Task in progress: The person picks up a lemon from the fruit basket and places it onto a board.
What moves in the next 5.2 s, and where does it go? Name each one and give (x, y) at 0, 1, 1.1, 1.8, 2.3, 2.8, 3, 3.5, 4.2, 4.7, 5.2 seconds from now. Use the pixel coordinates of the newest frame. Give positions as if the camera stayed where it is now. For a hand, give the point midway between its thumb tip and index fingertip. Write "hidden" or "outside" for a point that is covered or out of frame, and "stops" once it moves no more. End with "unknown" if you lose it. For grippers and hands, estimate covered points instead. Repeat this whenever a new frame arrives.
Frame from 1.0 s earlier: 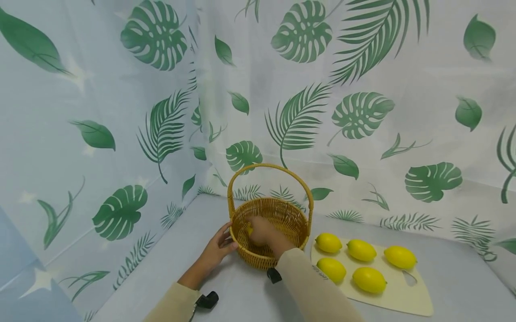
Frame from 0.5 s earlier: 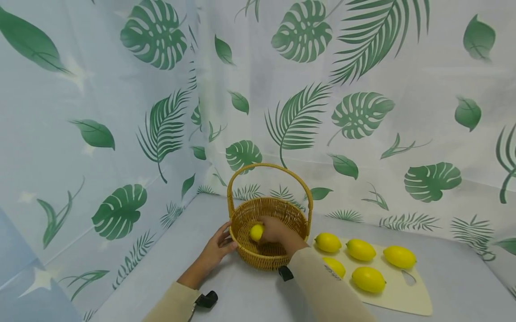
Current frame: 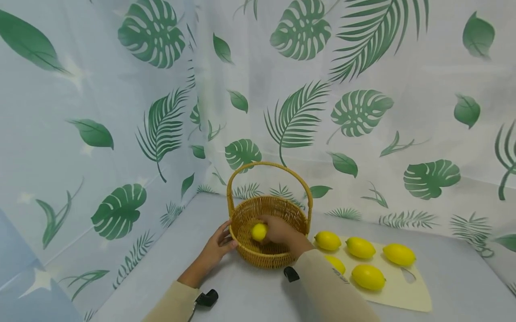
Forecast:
yellow lemon: (259, 232) (270, 234) (271, 235) (287, 239) (304, 242) (325, 247) (332, 251) (348, 257) (370, 262) (384, 268) (397, 272)
right hand: (267, 230) (275, 233) (276, 233) (292, 237) (310, 242) (329, 247) (337, 249) (351, 254) (374, 260) (388, 266) (402, 272)

